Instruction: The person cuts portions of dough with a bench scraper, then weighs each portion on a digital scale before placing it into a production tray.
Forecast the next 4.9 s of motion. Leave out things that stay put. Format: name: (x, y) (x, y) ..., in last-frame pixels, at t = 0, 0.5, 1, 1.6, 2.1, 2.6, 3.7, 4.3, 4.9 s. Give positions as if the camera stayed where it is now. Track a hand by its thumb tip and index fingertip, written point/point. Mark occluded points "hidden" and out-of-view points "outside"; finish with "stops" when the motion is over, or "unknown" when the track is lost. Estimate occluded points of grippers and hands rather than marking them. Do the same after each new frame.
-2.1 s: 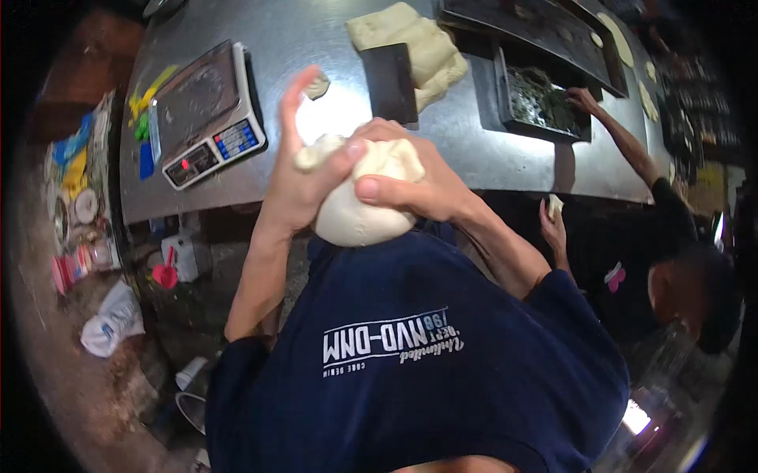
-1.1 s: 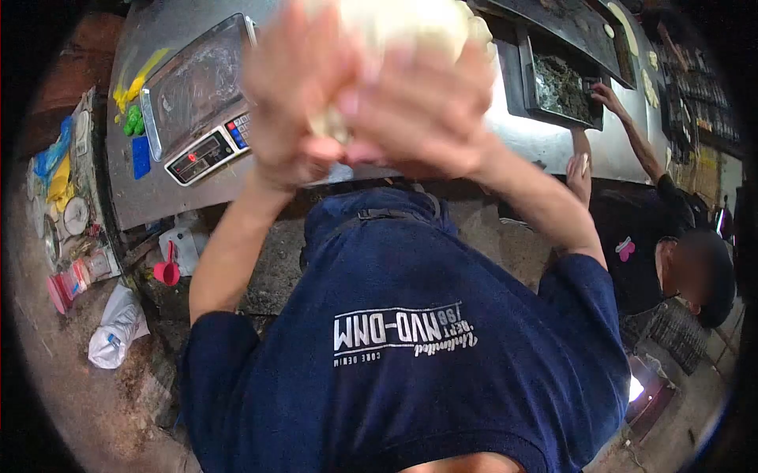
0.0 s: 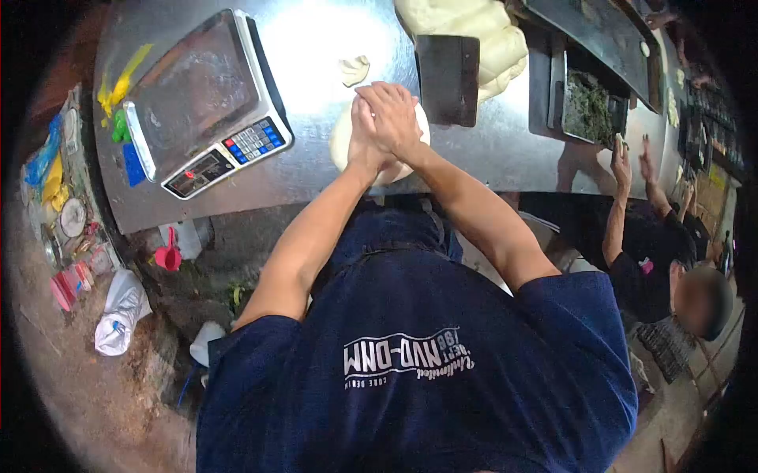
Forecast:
smooth round dough ball: (378, 138) (377, 151) (448, 282) hidden hidden hidden hidden hidden hidden
dark metal bench scraper: (448, 79) (448, 79) (448, 79) (448, 79) (448, 79) (443, 80) (538, 212) (476, 109) (356, 121)
large folded dough mass: (468, 41) (468, 41) (468, 41) (468, 41) (468, 41) (468, 41) (459, 41) (426, 105) (423, 86)
left hand: (409, 130)/(404, 99) (292, 159)/(297, 150) (377, 227)/(377, 215) (453, 243)/(453, 233) (363, 242)/(362, 228) (326, 156)/(331, 145) (483, 8)/outside (400, 157)/(393, 143) (372, 185)/(369, 171)
right hand: (363, 106)/(360, 91) (354, 156)/(365, 96) (454, 280)/(462, 259) (585, 429)/(588, 425) (482, 240)/(480, 227) (445, 100)/(468, 87) (540, 229)/(542, 216) (494, 135)/(502, 115) (372, 131)/(377, 119)

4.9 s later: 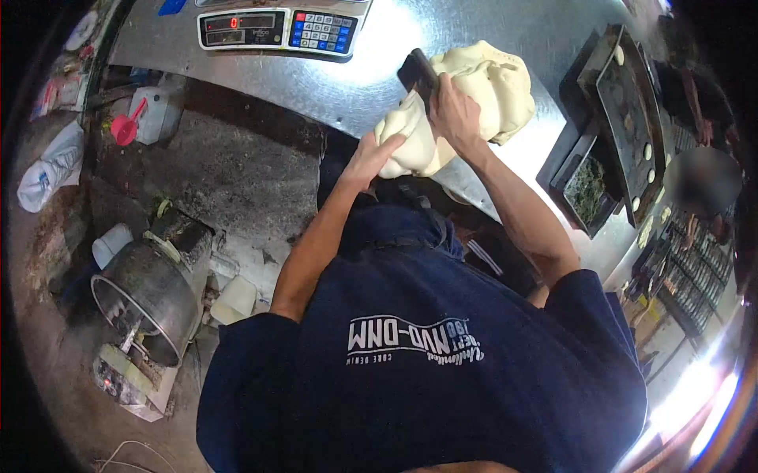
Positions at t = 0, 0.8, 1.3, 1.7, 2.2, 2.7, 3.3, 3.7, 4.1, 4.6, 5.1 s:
dark metal bench scraper: (419, 78) (442, 108) (497, 166) (534, 201) (509, 131) (447, 122) (514, 165) (471, 86) (452, 83) (411, 105) (506, 148)
large folded dough mass: (480, 95) (480, 95) (480, 95) (480, 95) (482, 88) (488, 83) (501, 94) (504, 99) (488, 82) stops
lumpy dough portion: (405, 140) (323, 82) outside stops
left hand: (403, 136)/(399, 127) (316, 75)/(313, 50) outside (474, 159)/(467, 144) (451, 140)/(456, 133) outside (465, 66)/(456, 51) (438, 76)/(432, 72) (413, 69)/(418, 67) outside (419, 25)/(426, 12)
right hand: (433, 92)/(444, 86) (446, 111)/(460, 100) (509, 166)/(510, 160) (545, 205)/(546, 197) (516, 138)/(524, 128) (449, 121)/(461, 116) (526, 166)/(528, 161) (481, 84)/(495, 82) (450, 75)/(470, 71) (417, 100)/(436, 92) (519, 145)/(520, 140)

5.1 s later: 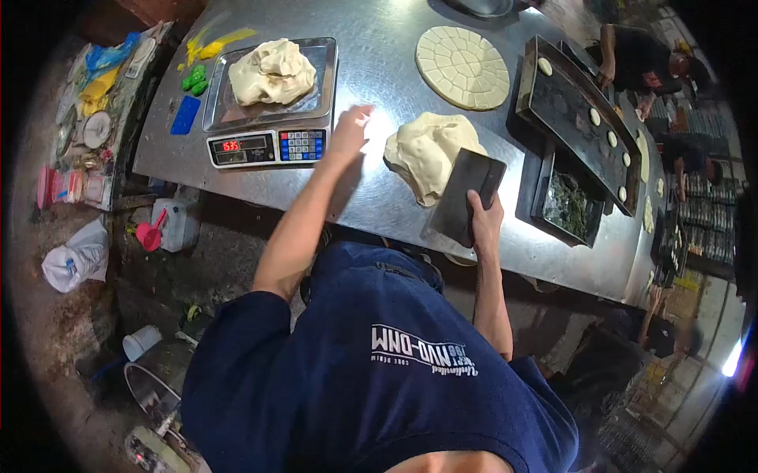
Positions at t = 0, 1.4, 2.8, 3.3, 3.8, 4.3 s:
dark metal bench scraper: (467, 197) (449, 206) (444, 182) (436, 181) (390, 160) (394, 165)
left hand: (368, 123)/(371, 110) (323, 92)/(315, 77) (283, 77)/(277, 62) (399, 154)/(392, 146) (353, 167)/(350, 163) (262, 50)/(234, 44)
right hand: (473, 191)/(476, 187) (455, 202)/(463, 196) (447, 177)/(453, 173) (438, 176)/(448, 169) (389, 156)/(406, 143) (392, 160)/(404, 150)

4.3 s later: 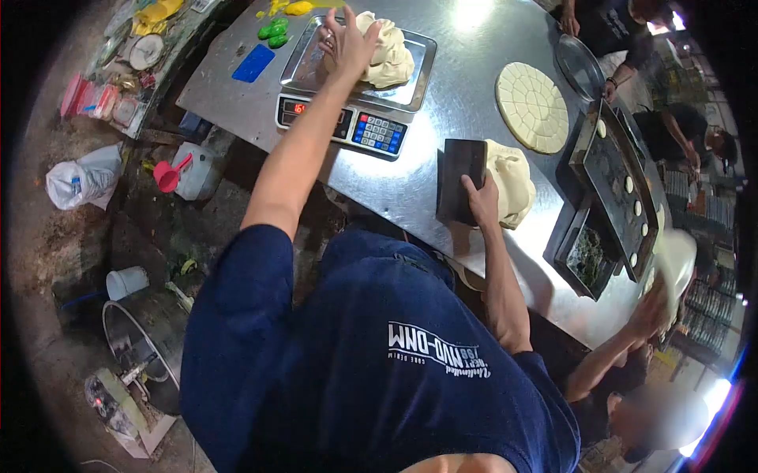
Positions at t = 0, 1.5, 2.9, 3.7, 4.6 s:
dark metal bench scraper: (463, 181) (467, 182) (516, 236) (497, 221) (511, 247)
left hand: (376, 28)/(348, 10) (405, 66)/(397, 36) (494, 193)/(492, 188) (397, 70)/(391, 38) (486, 192)/(483, 174)
right hand: (465, 176)/(475, 170) (475, 180)/(479, 174) (528, 241)/(533, 233) (504, 222)/(507, 216) (524, 251)/(526, 244)

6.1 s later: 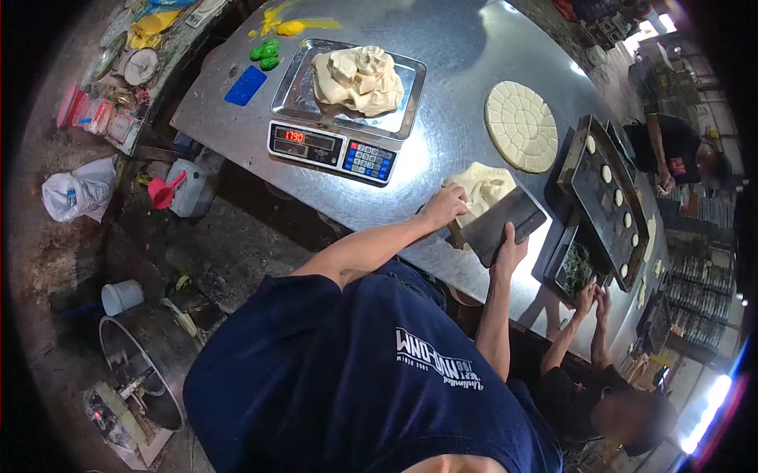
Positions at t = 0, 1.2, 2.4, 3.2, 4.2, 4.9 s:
dark metal bench scraper: (503, 226) (479, 205) stops
large folded dough mass: (483, 195) (494, 212) stops
lumpy dough portion: (358, 80) (358, 80) (454, 112) (477, 254) (476, 277) (511, 315)
left hand: (467, 209)/(464, 199) (351, 131)/(350, 123) (401, 103)/(436, 111) (491, 239)/(494, 236) (503, 249)/(498, 257) (517, 294)/(518, 284)
right hand: (510, 222)/(515, 219) (401, 138)/(402, 120) (474, 119)/(484, 107) (514, 246)/(494, 231) (509, 273)/(492, 255) (549, 313)/(530, 301)

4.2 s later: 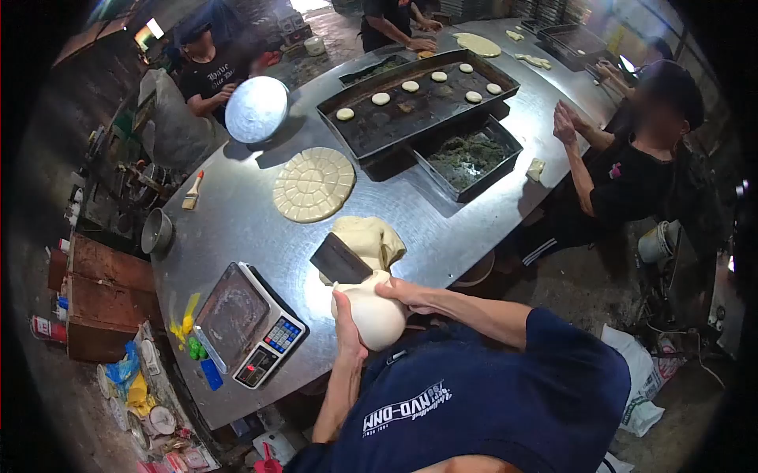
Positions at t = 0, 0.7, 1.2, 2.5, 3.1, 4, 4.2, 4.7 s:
lumpy dough portion: (372, 311) (413, 295) (454, 273) (433, 234) (435, 237) (430, 255) (429, 274) (482, 337)
left hand: (330, 294)/(361, 285) (376, 294)/(388, 276) (438, 258)/(408, 236) (433, 291)/(441, 275) (454, 242)/(446, 220) (385, 300)/(390, 294) (385, 317)/(388, 309) (452, 308)/(466, 311)
right hand: (375, 282)/(368, 283) (419, 257)/(408, 269) (468, 273)/(439, 238) (466, 281)/(452, 277) (417, 233)/(417, 221) (421, 251)/(431, 230) (422, 273)/(436, 256) (489, 319)/(490, 307)

